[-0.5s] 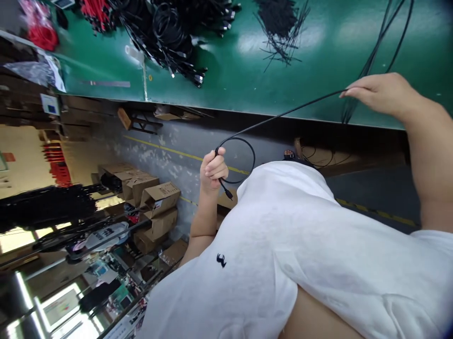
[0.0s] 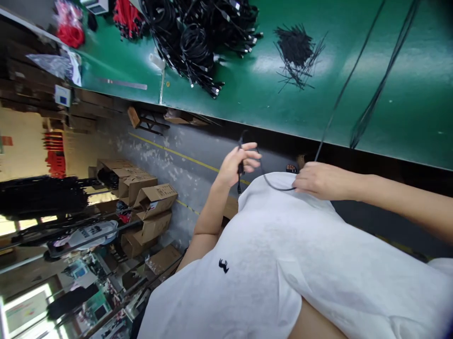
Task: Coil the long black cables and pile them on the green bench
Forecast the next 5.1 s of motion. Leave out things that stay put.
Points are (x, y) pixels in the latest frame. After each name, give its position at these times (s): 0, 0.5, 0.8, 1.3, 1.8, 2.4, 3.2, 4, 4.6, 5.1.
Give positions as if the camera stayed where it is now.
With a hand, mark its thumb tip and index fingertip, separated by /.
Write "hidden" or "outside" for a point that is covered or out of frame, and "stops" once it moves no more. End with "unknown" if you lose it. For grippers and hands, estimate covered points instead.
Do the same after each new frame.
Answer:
long black cable: (283, 188) (270, 167) (248, 158) (259, 166) (236, 162) (260, 167) (236, 165) (212, 167) (259, 177) (226, 169)
left hand: (243, 148)/(252, 145) (257, 153)/(264, 167) (214, 153)/(227, 154) (265, 172)/(269, 177) (201, 159)/(216, 156) (266, 176)/(270, 180) (250, 168)/(256, 169) (180, 162)/(188, 150) (238, 168)/(246, 180) (215, 159)/(226, 153)
right hand: (295, 184)/(301, 187) (278, 149)/(277, 154) (371, 111)/(370, 112) (272, 165)/(274, 167) (367, 122)/(365, 123) (272, 157)/(269, 161) (268, 180)/(274, 182) (322, 158)/(324, 160) (299, 141)/(300, 145) (307, 164)/(312, 161)

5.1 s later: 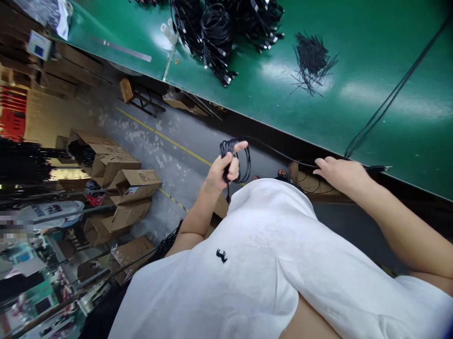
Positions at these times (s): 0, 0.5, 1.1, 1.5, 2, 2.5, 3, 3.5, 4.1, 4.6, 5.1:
long black cable: (236, 160) (270, 165) (268, 170) (262, 159) (266, 159) (259, 156) (267, 164) (269, 137) (272, 165) (277, 170) (283, 168)
left hand: (231, 146)/(242, 143) (278, 177)/(279, 182) (274, 178)/(268, 176) (250, 145)/(252, 157) (257, 156)/(256, 168) (240, 149)/(246, 152) (257, 148)/(266, 155) (267, 134)/(269, 146) (281, 167)/(275, 170) (281, 166)/(274, 179) (286, 164)/(286, 179)
right hand: (316, 169)/(320, 167) (289, 167)/(281, 165) (274, 166)/(269, 165) (270, 154)/(269, 157) (269, 150)/(271, 144) (266, 147)/(258, 131) (267, 147)/(257, 148) (264, 145)/(268, 152) (276, 171)/(266, 160) (277, 175)/(276, 174) (283, 173)/(279, 174)

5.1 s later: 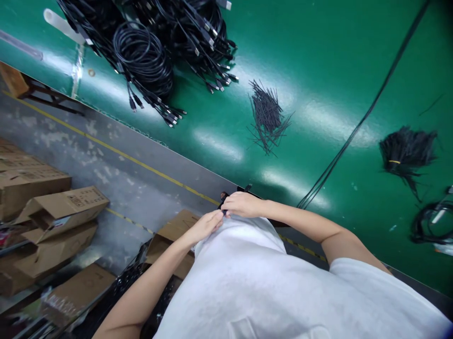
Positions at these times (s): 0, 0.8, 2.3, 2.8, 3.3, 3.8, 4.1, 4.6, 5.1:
long black cable: (224, 209) (222, 216) (214, 178) (214, 203) (226, 191) (232, 178) (226, 160) (235, 147) (224, 157)
left hand: (224, 211)/(227, 220) (224, 212)/(229, 223) (218, 189)/(223, 180) (223, 196)/(218, 200) (226, 183)/(229, 168) (227, 166)/(225, 159) (227, 162)/(228, 154) (237, 159)/(239, 157) (240, 173)/(239, 167)
right hand: (225, 214)/(223, 212) (223, 214)/(219, 217) (220, 190)/(221, 191) (218, 199)/(219, 198) (222, 183)/(225, 181) (227, 166)/(229, 164) (233, 160)/(236, 158) (234, 154)/(236, 154) (236, 174)/(245, 178)

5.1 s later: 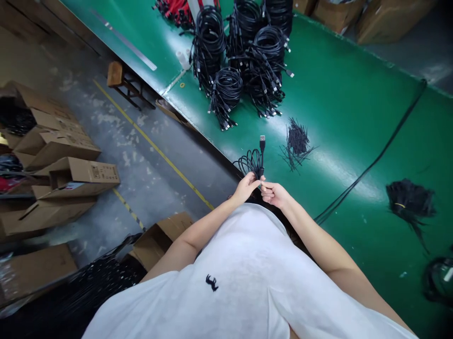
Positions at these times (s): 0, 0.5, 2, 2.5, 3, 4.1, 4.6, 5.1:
long black cable: (375, 161) (375, 161) (348, 199) (436, 329) (295, 265) (279, 245) (263, 237) (256, 264)
left hand: (263, 181)/(262, 176) (256, 172)/(260, 172) (225, 155)/(238, 155) (259, 223)/(253, 222) (190, 203)/(184, 205) (235, 217)/(234, 222) (212, 172)/(223, 173) (247, 223)/(247, 226)
right hand: (258, 182)/(264, 188) (268, 185)/(271, 195) (282, 225)/(282, 226) outside (354, 236)/(361, 229) (259, 209)/(256, 206) unknown

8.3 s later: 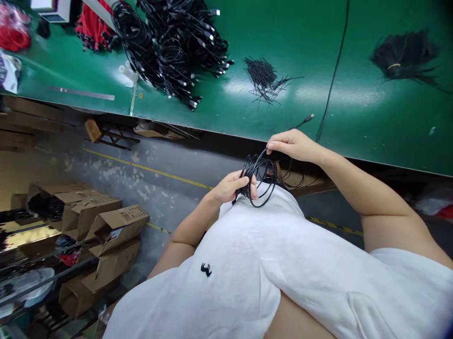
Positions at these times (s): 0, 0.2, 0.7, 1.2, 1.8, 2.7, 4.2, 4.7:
long black cable: (258, 179) (254, 179) (217, 167) (254, 175) (224, 164) (237, 179) (224, 164) (247, 167)
left hand: (250, 178)/(254, 183) (246, 175)/(250, 180) (193, 161)/(196, 161) (255, 181)/(256, 185) (227, 160)/(229, 163) (246, 190)/(247, 197) (204, 161)/(214, 174) (235, 155)/(238, 167)
right hand: (267, 145)/(268, 154) (270, 148)/(270, 156) (289, 169)/(291, 175) (266, 164)/(268, 169) (280, 181)/(286, 182) (246, 189)/(235, 182) (226, 164)/(232, 169) (240, 157)/(237, 157)

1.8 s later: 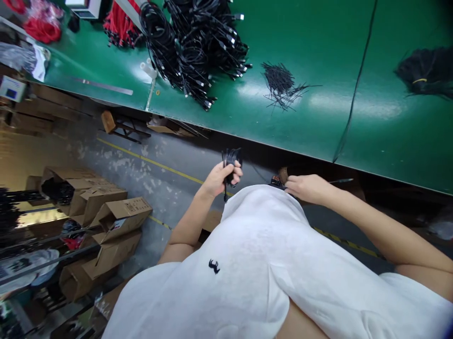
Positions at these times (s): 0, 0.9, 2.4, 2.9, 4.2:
long black cable: (231, 165) (243, 181) (231, 166) (254, 170) (254, 155)
left hand: (234, 162)/(236, 165) (251, 193)/(251, 200) (212, 161)/(221, 175) (244, 157)/(245, 169) (255, 156)/(256, 167)
right hand: (286, 187)/(291, 189) (251, 192)/(240, 184) (233, 165)/(239, 171) (247, 160)/(245, 160) (246, 159)/(255, 164)

